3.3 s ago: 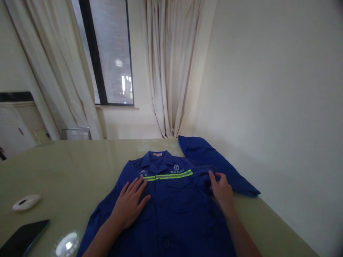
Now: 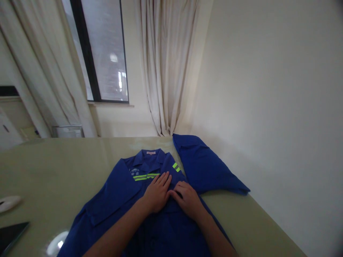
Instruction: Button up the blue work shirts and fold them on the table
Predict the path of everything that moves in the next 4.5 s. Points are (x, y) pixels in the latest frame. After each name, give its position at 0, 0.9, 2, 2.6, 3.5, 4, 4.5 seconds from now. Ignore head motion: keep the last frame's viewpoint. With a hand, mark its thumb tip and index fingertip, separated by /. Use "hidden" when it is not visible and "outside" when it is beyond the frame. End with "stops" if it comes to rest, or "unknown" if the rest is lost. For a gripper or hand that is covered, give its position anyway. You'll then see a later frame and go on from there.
blue work shirt with reflective stripes: (147, 213) (151, 211) (150, 202) (150, 204) (150, 212) (148, 208) (148, 209)
left hand: (171, 191)/(173, 178) (127, 193)/(129, 184) (102, 185)/(101, 193) (100, 184)/(100, 192) (100, 186)/(100, 192) (99, 185)/(100, 188) (125, 195)/(123, 182)
right hand: (170, 192)/(173, 197) (178, 185)/(179, 181) (170, 160)/(166, 159) (170, 159)/(168, 155) (193, 179)/(188, 176) (184, 183)/(176, 175) (176, 197)/(172, 181)

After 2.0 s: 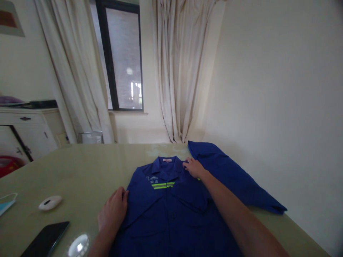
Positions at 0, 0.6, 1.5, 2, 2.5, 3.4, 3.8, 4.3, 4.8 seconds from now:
blue work shirt with reflective stripes: (170, 213) (172, 215) (172, 224) (170, 219) (171, 220) (169, 208) (169, 208) (169, 208) (170, 215)
left hand: (127, 191)/(125, 199) (125, 190)/(125, 198) (125, 192)/(125, 197) (124, 191)/(124, 193) (148, 203)/(144, 189) (145, 176)/(143, 181) (140, 170)/(137, 166) (143, 167)/(141, 167) (126, 182)/(132, 183)
right hand: (188, 168)/(184, 168) (188, 168)/(186, 163) (216, 191)/(209, 186) (207, 194)/(196, 185) (200, 210)/(193, 191) (186, 162)/(186, 163) (186, 162)/(188, 160) (192, 166)/(189, 164) (201, 175)/(197, 177)

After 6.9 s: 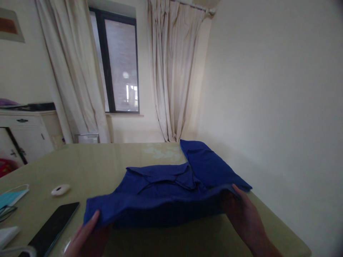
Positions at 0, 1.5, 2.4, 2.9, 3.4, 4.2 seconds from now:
blue work shirt with reflective stripes: (161, 198) (159, 215) (210, 162) (213, 166) stops
left hand: (105, 211)/(113, 204) (114, 193)/(115, 196) unknown
right hand: (229, 188)/(225, 190) (194, 198)/(192, 191) (195, 134)/(193, 134) (171, 188)/(167, 185) (176, 190)/(172, 186) (199, 178)/(205, 169)

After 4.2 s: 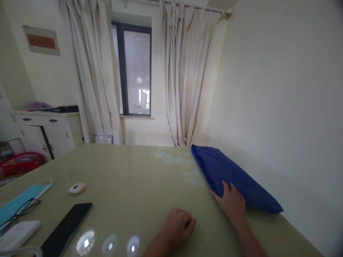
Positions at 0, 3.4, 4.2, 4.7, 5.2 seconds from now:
blue work shirt with reflective stripes: (232, 178) (173, 204) (167, 189) (187, 204) (178, 199)
left hand: (193, 220)/(188, 230) (144, 200)/(142, 198) (153, 228)/(157, 198) (141, 211)/(149, 199) (148, 210)/(162, 193)
right hand: (214, 191)/(221, 181) (193, 246)/(194, 255) (218, 162)/(219, 167) (239, 218)/(243, 222) (179, 234)/(178, 212)

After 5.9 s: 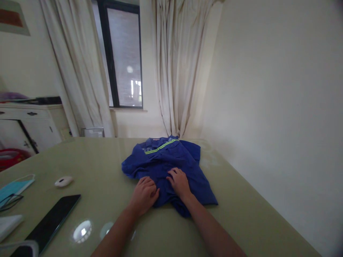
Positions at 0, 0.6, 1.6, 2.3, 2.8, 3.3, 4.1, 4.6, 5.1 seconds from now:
left hand: (158, 188)/(155, 196) (162, 190)/(165, 188) (172, 190)/(171, 189) (170, 191)/(171, 193) (171, 190)/(172, 193) (169, 190)/(172, 191) (171, 189)/(173, 194) (171, 188)/(172, 191) (171, 182)/(172, 189)
right hand: (168, 177)/(167, 174) (168, 200)/(165, 188) (175, 184)/(177, 190) (177, 188)/(175, 187) (179, 188)/(177, 188) (179, 188)/(177, 188) (176, 188)/(177, 189) (175, 191)/(176, 194) (172, 191)/(176, 192)

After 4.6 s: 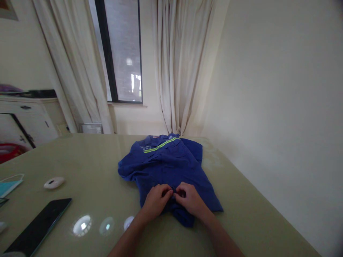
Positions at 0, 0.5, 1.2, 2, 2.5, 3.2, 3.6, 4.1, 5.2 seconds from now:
blue work shirt with reflective stripes: (164, 172) (164, 172) (163, 176) (164, 188) (165, 189) (164, 190) (165, 190) (166, 193) (166, 198)
left hand: (171, 190)/(172, 194) (172, 185)/(172, 192) (179, 210)/(174, 212) (158, 178)/(162, 179) (164, 185)/(168, 181) (162, 182)/(164, 183) (164, 184)/(166, 184) (162, 190)/(166, 188) (162, 183)/(163, 184)
right hand: (176, 195)/(177, 197) (173, 195)/(177, 196) (188, 193)/(184, 191) (169, 186)/(167, 187) (168, 184)/(166, 184) (168, 184)/(167, 185) (168, 184)/(167, 186) (176, 185)/(173, 183) (169, 180)/(168, 180)

